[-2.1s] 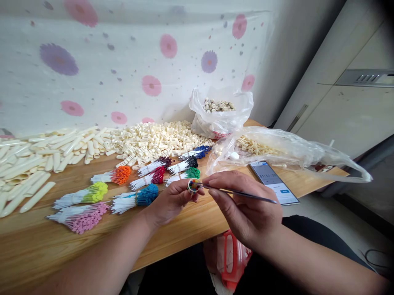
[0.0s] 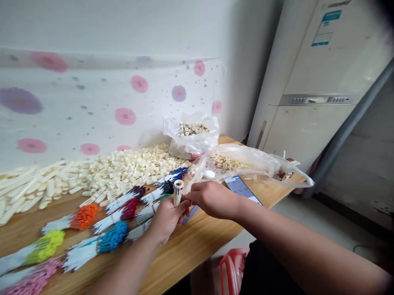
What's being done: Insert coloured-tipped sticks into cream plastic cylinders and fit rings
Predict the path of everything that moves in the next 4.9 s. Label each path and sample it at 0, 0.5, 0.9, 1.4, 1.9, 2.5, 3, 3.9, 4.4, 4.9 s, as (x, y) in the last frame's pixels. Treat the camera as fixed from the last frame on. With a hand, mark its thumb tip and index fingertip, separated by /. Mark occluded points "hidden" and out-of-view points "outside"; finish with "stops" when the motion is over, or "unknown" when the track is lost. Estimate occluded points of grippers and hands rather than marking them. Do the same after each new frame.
cream cylinder filled with coloured sticks: (178, 192) (166, 196) (188, 210) (171, 221) (156, 229) (154, 222) (142, 222) (154, 236) (160, 248) (158, 247)
cream plunger cap: hidden (189, 196) (198, 204) (183, 214) (163, 232) (164, 216) (155, 221) (172, 240) stops
left hand: (195, 199)/(189, 208) (187, 203)/(182, 207) (192, 210)/(188, 219) (175, 224)/(165, 236) (164, 236)/(157, 249) (162, 220)/(150, 231) (157, 225)/(147, 236) (173, 243)/(162, 253) (173, 244)/(159, 254) (173, 243)/(158, 253)
right hand: (193, 204)/(191, 207) (195, 193)/(189, 198) (203, 200)/(203, 205) (185, 211)/(188, 216) (168, 224)/(171, 231) (163, 210)/(171, 217) (161, 217)/(159, 223) (170, 238)/(179, 238) (175, 235)/(182, 244) (172, 243)/(179, 243)

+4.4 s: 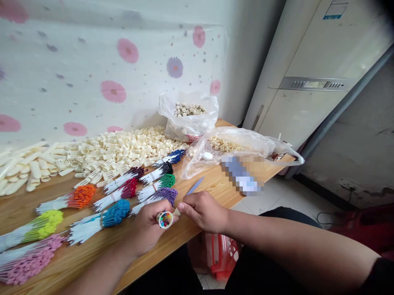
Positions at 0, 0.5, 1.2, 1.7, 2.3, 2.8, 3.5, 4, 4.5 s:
cream cylinder filled with coloured sticks: (165, 220) (163, 219) (164, 212) (164, 214) (162, 209) (160, 207) (164, 209) (165, 214) (167, 206)
cream plunger cap: (177, 212) (176, 212) (177, 210) (176, 212) (176, 206) (185, 197) (171, 214) (170, 215) (174, 200)
left hand: (178, 216)/(164, 225) (177, 215)/(164, 224) (177, 214)/(164, 222) (178, 214)/(163, 222) (173, 209)/(169, 219) (169, 203)/(173, 199) (170, 206)/(175, 205) (169, 209)/(173, 212) (176, 210)/(173, 214)
right hand: (179, 207)/(186, 215) (177, 214)/(183, 214) (182, 206)/(183, 211) (180, 209)/(184, 212) (179, 203)/(183, 208) (195, 198)/(195, 200) (183, 217)/(178, 220) (179, 219)/(176, 221) (175, 199)/(178, 205)

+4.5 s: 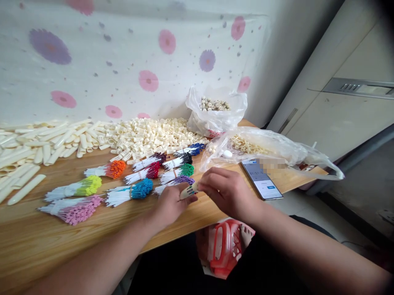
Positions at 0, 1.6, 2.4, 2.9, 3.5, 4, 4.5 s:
cream cylinder filled with coloured sticks: (188, 191) (219, 92) hidden hidden hidden hidden hidden
left hand: (195, 197)/(191, 200) (179, 178)/(179, 184) (180, 180)/(179, 187) (184, 181)/(183, 188) (198, 188)/(199, 187) (212, 188)/(202, 201) (208, 186)/(203, 197)
right hand: (201, 185)/(202, 192) (229, 85)/(226, 89) (231, 134)/(230, 131) (230, 150)/(230, 146) (231, 168)/(230, 169) (253, 183)/(247, 186) (272, 179)/(270, 182)

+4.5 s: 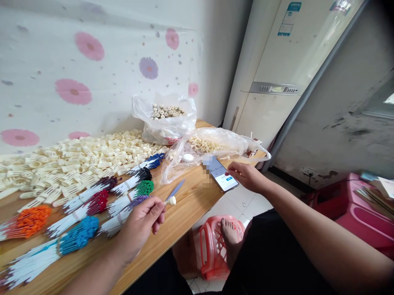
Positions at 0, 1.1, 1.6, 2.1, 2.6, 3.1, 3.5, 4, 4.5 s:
cream plunger cap: (171, 201) hidden hidden (170, 202) (160, 200) (168, 204) stops
right hand: (226, 173)/(226, 176) (221, 160)/(220, 161) (227, 163)/(226, 164) (201, 186)/(201, 185) (166, 203)/(167, 202) (164, 202)/(171, 201) (163, 202)/(171, 199) (170, 197)/(177, 201) (170, 199)/(174, 203)

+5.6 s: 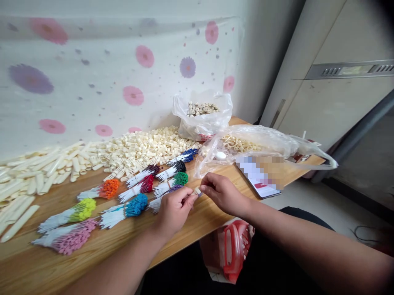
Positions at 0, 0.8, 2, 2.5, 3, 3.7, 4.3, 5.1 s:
cream plunger cap: (198, 192) (166, 209) (142, 202) (105, 203) (65, 204) (154, 190) (168, 209) (160, 198)
long cream plastic barrel: hidden hidden hidden hidden (88, 193) (167, 188) (181, 206) (171, 198)
short slotted cream cylinder: hidden hidden hidden (185, 144) (174, 173) (180, 182) (187, 202) (177, 193)
left hand: (195, 195)/(193, 204) (173, 211)/(171, 218) (149, 200)/(151, 203) (34, 197)/(38, 204) (84, 203)/(84, 198) (170, 192)/(171, 188) (183, 209)/(182, 208) (176, 196)/(176, 202)
right hand: (200, 187)/(204, 191) (171, 208)/(172, 211) (188, 152)/(188, 148) (183, 145)/(185, 142) (175, 176)/(174, 171) (182, 184)/(182, 181) (177, 174)/(173, 171) (180, 196)/(170, 190)

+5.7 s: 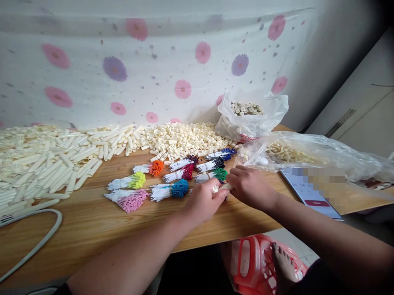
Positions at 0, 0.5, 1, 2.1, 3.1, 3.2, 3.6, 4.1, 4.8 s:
cream plunger cap: (215, 189) (199, 175) (132, 155) (138, 154) (156, 173) (156, 172) (157, 172) (151, 173) (150, 175)
long cream plastic barrel: (224, 188) (211, 173) (139, 155) (146, 154) (165, 171) (165, 171) (167, 171) (163, 167) (161, 166)
short slotted cream cylinder: (225, 173) (222, 164) (146, 147) (154, 142) (170, 172) (170, 173) (172, 175) (174, 167) (173, 164)
orange-tipped stick: hidden hidden hidden (158, 167) (171, 165) (173, 165) (183, 163) (173, 166) (172, 163)
left hand: (227, 191)/(221, 196) (213, 182)/(209, 176) (145, 156)/(137, 153) (152, 158)/(147, 155) (168, 176)/(170, 169) (169, 176)/(173, 168) (169, 176)/(175, 166) (167, 171)/(170, 161) (164, 169)/(164, 161)
right hand: (229, 183)/(232, 186) (222, 167)/(214, 158) (165, 163)/(164, 167) (173, 156)/(174, 158) unknown

